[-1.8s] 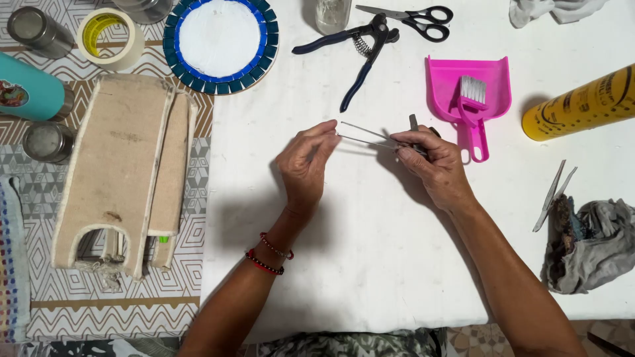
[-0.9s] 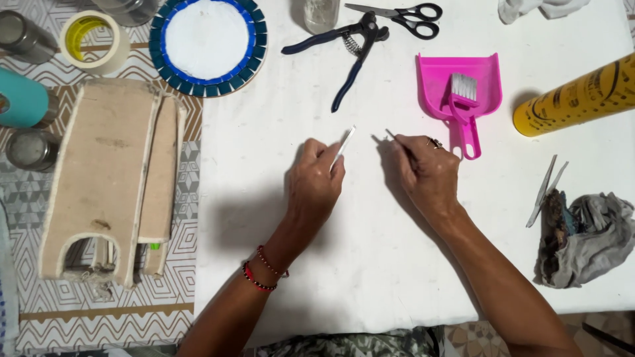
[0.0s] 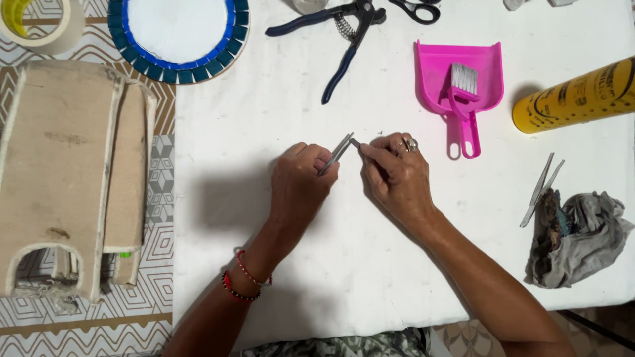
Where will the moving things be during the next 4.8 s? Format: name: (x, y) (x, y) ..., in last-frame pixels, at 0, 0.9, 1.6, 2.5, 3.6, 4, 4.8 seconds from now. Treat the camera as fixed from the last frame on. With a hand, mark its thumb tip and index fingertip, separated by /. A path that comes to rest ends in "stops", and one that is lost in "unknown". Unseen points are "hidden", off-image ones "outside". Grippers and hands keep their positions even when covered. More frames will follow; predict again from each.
grey flat-bladed craft knife: (365, 153) (369, 152) (365, 156) (363, 158) (355, 165) (364, 159) (362, 162)
right hand: (370, 156)/(362, 151) (371, 155)/(365, 150) (367, 162)/(363, 157) (362, 165)/(359, 160) (353, 172)/(351, 164) (363, 165)/(362, 159) (360, 168)/(359, 162)

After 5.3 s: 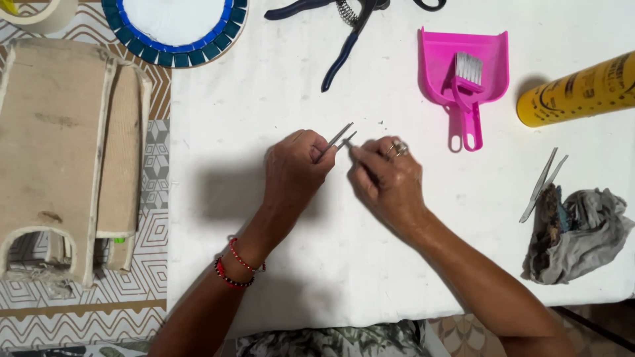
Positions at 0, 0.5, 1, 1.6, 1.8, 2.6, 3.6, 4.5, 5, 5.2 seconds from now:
long metal tweezers: (332, 146) (333, 145) (332, 146) (332, 146) (332, 146) (332, 145) (331, 147) (336, 146) (342, 163) (346, 165)
grey flat-bladed craft knife: (357, 154) (364, 152) (378, 151) (375, 154) (374, 155) (370, 155) (383, 146) (397, 134) (406, 154) (388, 162)
left hand: (332, 150)/(321, 157) (328, 148)/(322, 156) (326, 147)/(322, 157) (326, 146)/(322, 158) (326, 145)/(322, 157) (324, 146)/(323, 159) (324, 147)/(320, 158) (333, 144)/(328, 160) (341, 155)/(341, 165) (347, 162)/(345, 169)
right hand: (355, 159)/(353, 154) (364, 153)/(357, 148) (369, 148)/(365, 142) (365, 150)/(360, 143) (365, 151)/(361, 144) (361, 152)/(359, 147) (377, 140)/(374, 133) (390, 127)/(388, 125) (371, 153)/(372, 135) (357, 167)/(356, 159)

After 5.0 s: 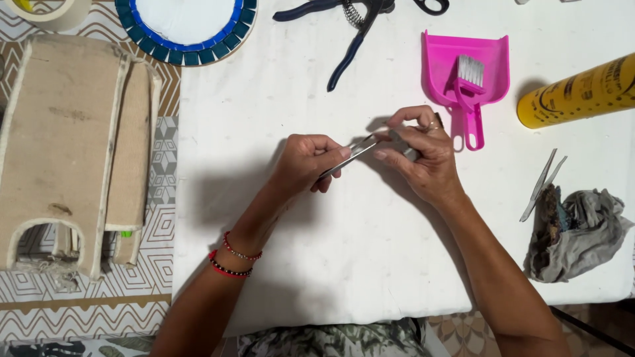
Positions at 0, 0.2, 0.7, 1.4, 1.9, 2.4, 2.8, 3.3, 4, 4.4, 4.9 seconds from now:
long metal tweezers: (345, 161) (349, 163) (349, 162) (354, 161) (369, 162) (367, 158) (383, 138) (387, 132) (371, 119) (385, 130) (392, 134)
grey flat-bladed craft knife: (409, 152) (392, 159) (447, 120) (409, 140) (423, 139) (417, 135) (439, 128) (412, 142) (449, 119) (415, 139) (412, 135)
left hand: (345, 153)/(345, 162) (351, 159)/(349, 167) (346, 159)/(347, 164) (354, 147)/(354, 164) (364, 150)/(363, 168) (361, 145)/(362, 166) (357, 154)/(364, 146) (362, 154)/(376, 143) (345, 143)/(359, 124) (360, 155)/(366, 133) (357, 151)/(368, 125)
right hand: (374, 150)/(376, 133) (360, 164)/(360, 156) (421, 105)/(417, 108) (398, 140)/(377, 132) (391, 130)/(394, 136) (392, 131)/(393, 136) (413, 119)/(414, 126) (388, 134)/(389, 143) (438, 109)/(420, 135) (393, 127)/(388, 139) (388, 138)/(390, 140)

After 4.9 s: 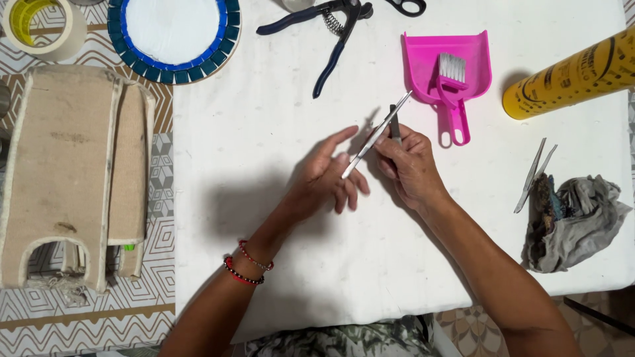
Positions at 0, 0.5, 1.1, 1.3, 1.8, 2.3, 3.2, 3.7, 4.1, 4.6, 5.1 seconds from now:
long metal tweezers: (377, 135) (384, 130) (388, 130) (387, 132) (385, 130) (384, 126) (343, 127) (346, 130) stops
grey flat-bladed craft knife: (396, 135) (404, 131) (412, 138) (413, 141) (412, 141) (403, 139) (397, 137) (382, 147) (369, 156) (370, 149) (367, 156)
left hand: (342, 154)/(354, 128) (335, 146)/(329, 156) (364, 170)/(361, 138) (348, 166)/(361, 145) (345, 158)/(356, 144) (343, 158)/(353, 146) (331, 147)/(330, 141) (335, 150)/(329, 153) (336, 149)/(330, 147) stops
right hand: (373, 139)/(376, 141) (383, 136)/(387, 134) (386, 135)/(392, 134) (381, 133)/(390, 133) (373, 136)/(384, 133) (383, 128)/(381, 147) (394, 131)/(382, 132) (373, 144)/(370, 138) (355, 152)/(351, 148) (357, 146)/(354, 141) (354, 158)/(349, 152)

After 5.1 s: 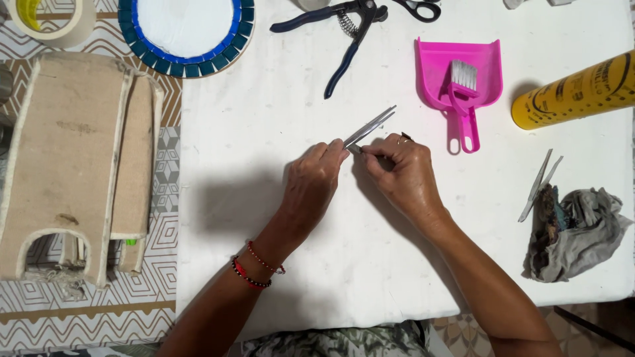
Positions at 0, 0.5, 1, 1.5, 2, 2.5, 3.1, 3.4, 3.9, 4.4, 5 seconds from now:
grey flat-bladed craft knife: (378, 159) (384, 156) (389, 160) (382, 156) (378, 157) (369, 163) (372, 161) (373, 160) (373, 159) (369, 161) (396, 144)
right hand: (364, 160)/(359, 154) (371, 157)/(367, 149) (377, 158)/(377, 154) (374, 159)/(371, 147) (363, 159)/(359, 148) (361, 165)/(357, 156) (361, 163)/(358, 154) (360, 161)/(358, 152) (355, 163)/(352, 152) (358, 161)/(356, 152) (386, 145)/(388, 136)

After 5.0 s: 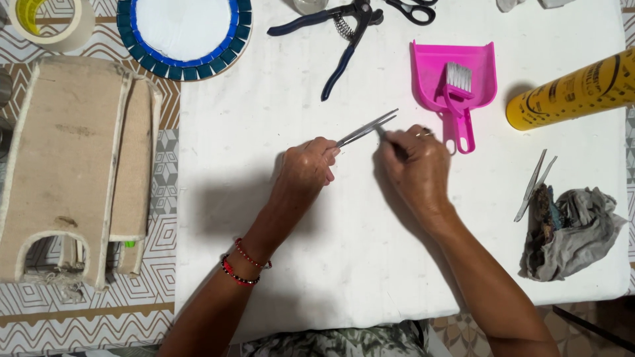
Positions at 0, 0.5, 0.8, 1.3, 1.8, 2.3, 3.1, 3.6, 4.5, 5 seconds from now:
grey flat-bladed craft knife: (393, 146) (363, 170) (369, 167) (365, 166) (368, 164) (356, 172) (381, 161) (381, 158) (365, 166) (403, 139)
left hand: (337, 152)/(337, 153) (339, 151)/(339, 152) (340, 153)/(340, 152) (338, 151)/(339, 149) (326, 153)/(333, 141) (329, 150)/(335, 145) (328, 147)/(333, 145) (331, 145)/(335, 138) (333, 152)/(336, 149) (330, 156)/(333, 152)
right hand: (383, 147)/(384, 138) (352, 168)/(348, 160) (356, 166)/(354, 157) (351, 165)/(348, 158) (351, 163)/(349, 154) (345, 168)/(341, 159) (370, 159)/(368, 150) (371, 150)/(368, 146) (359, 166)/(361, 163) (395, 136)/(395, 135)

